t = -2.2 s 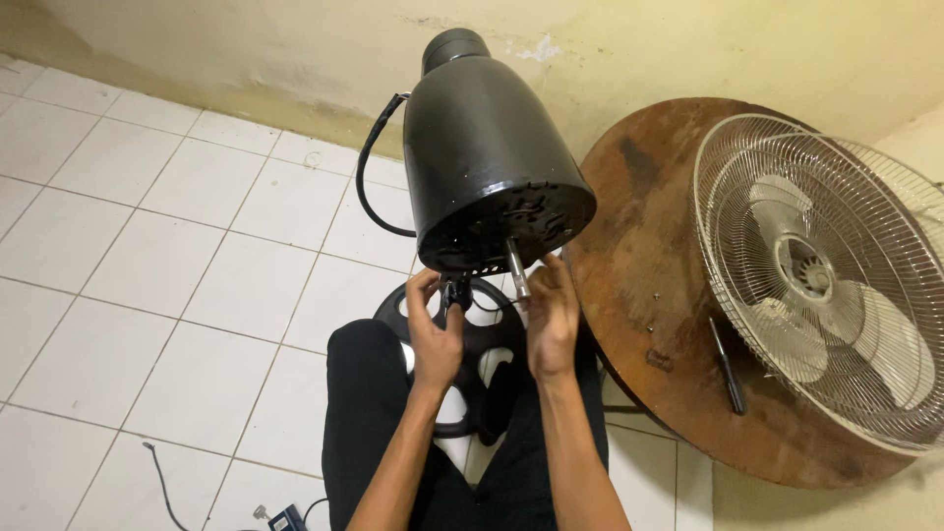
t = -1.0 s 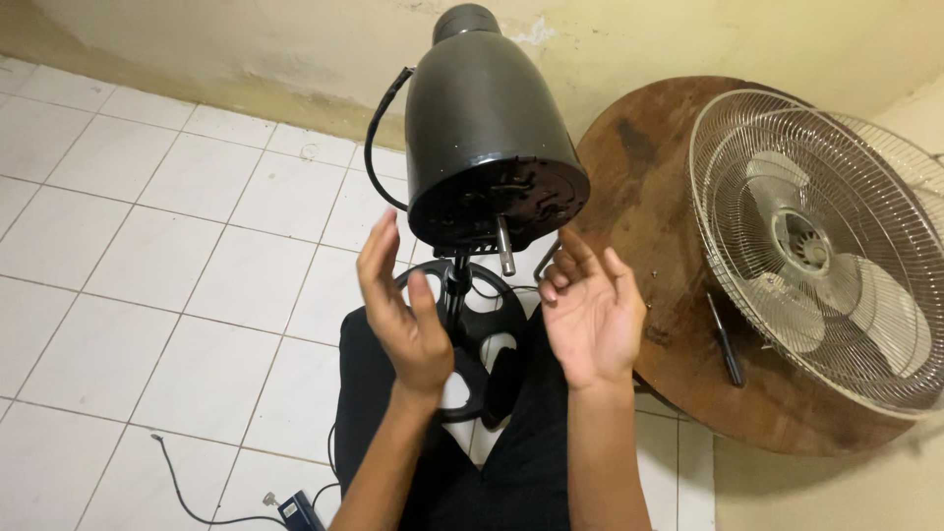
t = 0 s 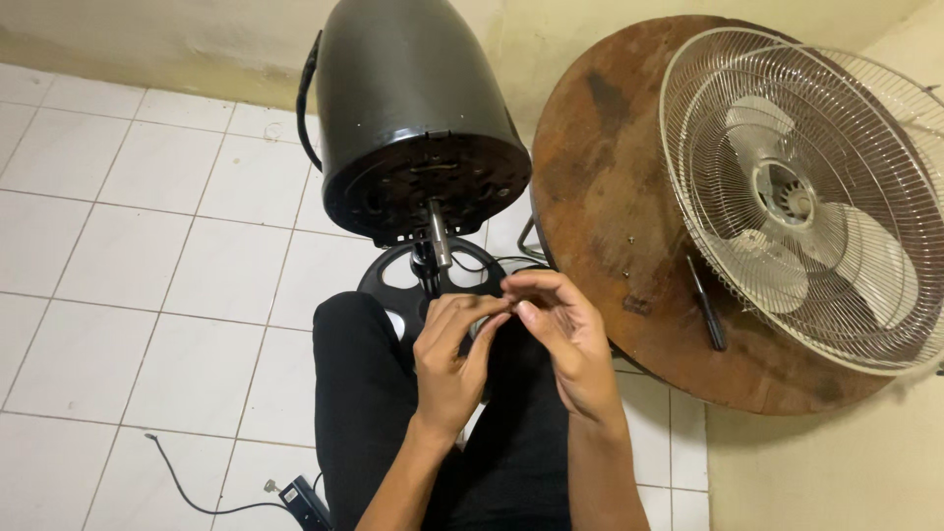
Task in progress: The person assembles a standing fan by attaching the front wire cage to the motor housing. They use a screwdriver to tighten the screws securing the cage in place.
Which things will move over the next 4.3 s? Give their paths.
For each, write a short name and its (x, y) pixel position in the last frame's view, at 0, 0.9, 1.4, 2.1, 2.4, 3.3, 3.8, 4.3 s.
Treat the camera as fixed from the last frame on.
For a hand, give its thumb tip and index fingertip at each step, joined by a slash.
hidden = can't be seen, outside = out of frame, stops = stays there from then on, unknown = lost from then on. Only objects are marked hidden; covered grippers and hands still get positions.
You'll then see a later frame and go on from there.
wire fan cage with open hub ring: (785, 195) (785, 195) (785, 195) (785, 195) (785, 195) (785, 195) (785, 195) (827, 198)
small metal screw: (513, 305) (485, 320) (505, 231) (522, 272) (610, 332) (655, 263) (667, 256) (668, 252)
left hand: (504, 315)/(505, 302) (482, 325)/(482, 315) (450, 274)/(444, 265) (519, 319)/(516, 300) (594, 359)/(603, 333) (637, 269)/(639, 261) (646, 268)/(648, 255) (645, 266)/(645, 250)
right hand: (527, 305)/(513, 280) (500, 323)/(504, 317) (514, 246)/(524, 233) (534, 284)/(543, 268) (608, 347)/(608, 340) (658, 309)/(661, 304) (657, 313)/(660, 307) (837, 342)/(795, 312)

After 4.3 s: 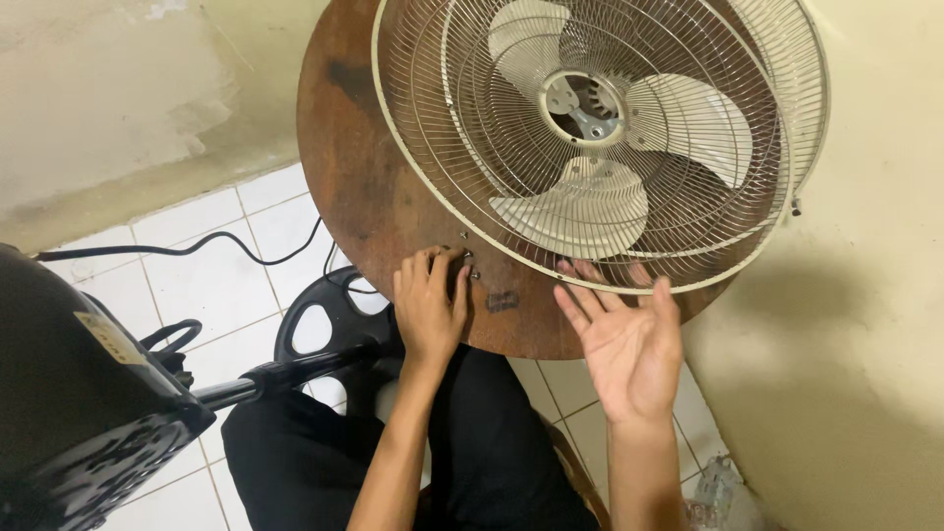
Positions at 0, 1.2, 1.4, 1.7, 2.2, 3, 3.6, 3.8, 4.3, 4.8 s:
wire fan cage with open hub ring: (584, 108) (599, 141) (615, 138) (640, 60) (360, 171) (161, 346) (208, 322) (210, 323) (234, 305) (220, 297)
left hand: (464, 268)/(455, 252) (459, 274)/(447, 254) (445, 267)/(424, 242) (380, 364)/(402, 286) outside/(151, 522) outside outside outside (240, 485)/(246, 440) (253, 452)/(256, 427)
right hand: (665, 283)/(622, 251) (696, 299)/(690, 262) (705, 320)/(706, 264) (689, 369)/(742, 256) (551, 446)/(557, 301) (383, 342)/(378, 298) (390, 322)/(385, 282) (386, 320)/(381, 290) (388, 316)/(366, 303) (380, 317)/(363, 300)

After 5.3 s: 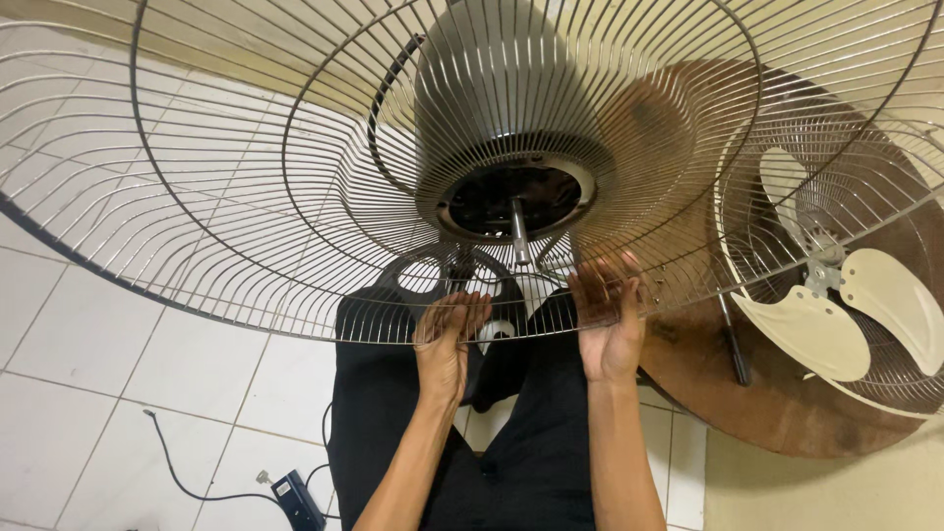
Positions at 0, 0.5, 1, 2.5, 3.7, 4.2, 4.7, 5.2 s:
wire fan cage with open hub ring: (515, 196) (518, 194) (512, 198) (509, 194) (495, 200) (495, 206) stops
left hand: (462, 306)/(465, 297) (462, 309)/(461, 298) (466, 312)/(468, 286) (482, 313)/(475, 294) stops
right hand: (634, 283)/(625, 260) (591, 303)/(589, 275) (589, 304)/(587, 283) (555, 317)/(573, 280) (660, 339)/(671, 327) (660, 292)/(671, 282) (663, 287)/(671, 278) (671, 292)/(681, 290)

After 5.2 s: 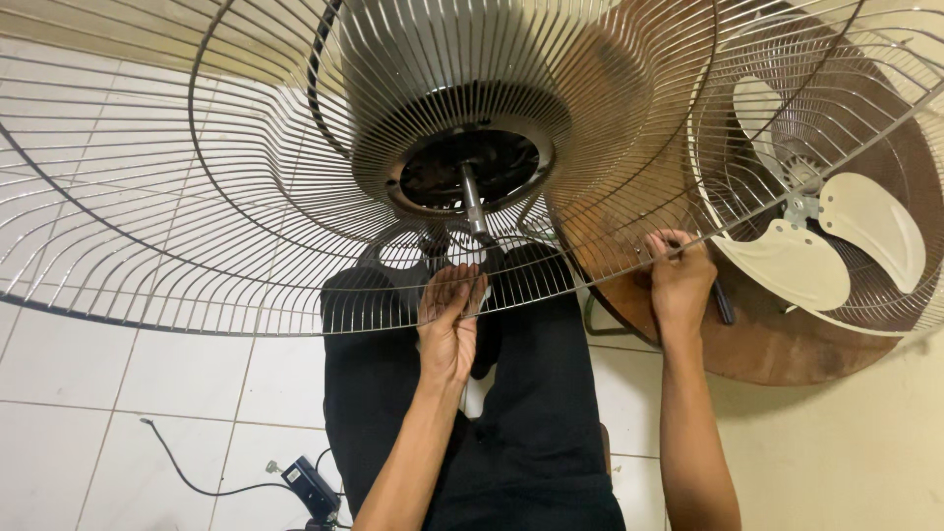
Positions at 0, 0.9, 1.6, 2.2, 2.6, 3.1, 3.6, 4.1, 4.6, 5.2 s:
wire fan cage with open hub ring: (469, 168) (478, 169) (481, 167) (485, 167) (491, 170) (495, 169) (507, 168) (503, 164) stops
small metal screw: (659, 240) (600, 278) (451, 116) (421, 92) (397, 80) (405, 78) (404, 78) (420, 72) stops
right hand: (654, 238)/(663, 235) (613, 291)/(623, 285) (501, 155)/(511, 145) (488, 144)/(498, 136) (479, 139)/(486, 134) (487, 138)/(499, 120) (503, 125)/(521, 112) (500, 120)/(523, 108) (493, 122)/(506, 107) (498, 120)/(510, 106)

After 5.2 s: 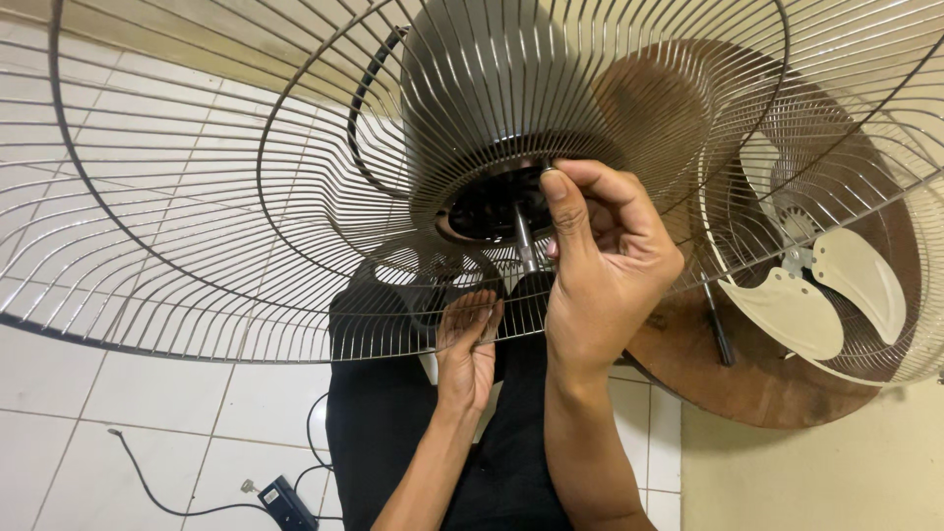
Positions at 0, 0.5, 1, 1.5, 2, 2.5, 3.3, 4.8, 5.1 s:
small metal screw: (550, 165) (551, 163) (549, 162) (551, 158) (565, 160) (569, 170) (567, 169) (570, 168) (554, 159)
right hand: (551, 176)/(564, 163) (556, 171)/(579, 168) (555, 170)/(578, 168) (547, 173)/(564, 163) (552, 166)/(565, 180) (549, 183)/(596, 173) (549, 180)/(591, 162) (551, 180)/(582, 163) (543, 158)/(569, 161)

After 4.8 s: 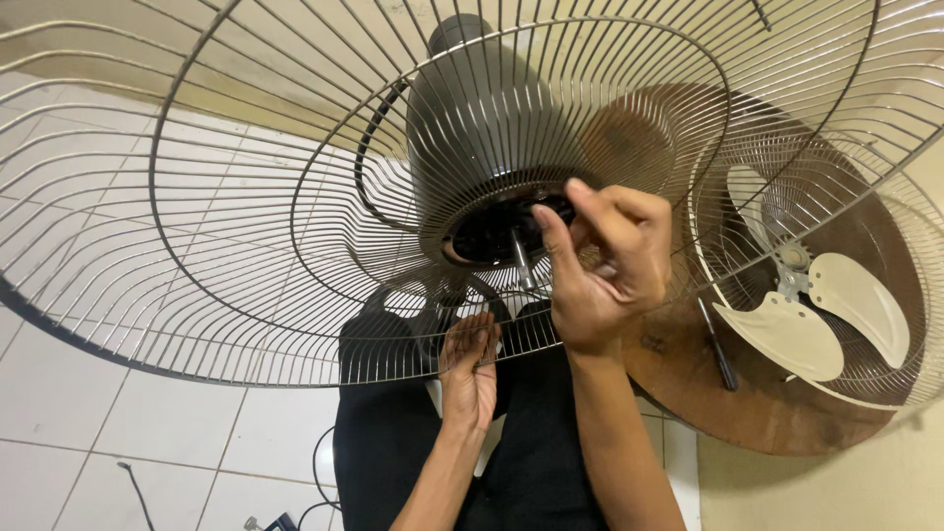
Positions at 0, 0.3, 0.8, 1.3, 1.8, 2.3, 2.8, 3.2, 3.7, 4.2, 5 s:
wire fan cage with open hub ring: (516, 224) (516, 221) (518, 221) (520, 222) (516, 214) (521, 217) (520, 221) (519, 218) (496, 224) (451, 222) (491, 215)
black-handled screwdriver: (718, 350) (718, 350) (718, 350) (718, 350) (718, 350) (718, 350) (718, 350) (718, 350) (718, 350) (718, 350) (753, 421)
small metal screw: (553, 198) (539, 191) (542, 190) (544, 192) (540, 183) (546, 186) (539, 193) (543, 187) (543, 204) stops
right hand: (537, 208)/(563, 193) (530, 190)/(552, 191) (534, 192)/(553, 190) (538, 201)/(556, 187) (533, 181)/(556, 186) (538, 186)/(556, 193) (534, 198)/(552, 190) (537, 189)/(560, 191) (669, 333)/(688, 330) (699, 379)/(741, 374) (751, 460)/(758, 462)

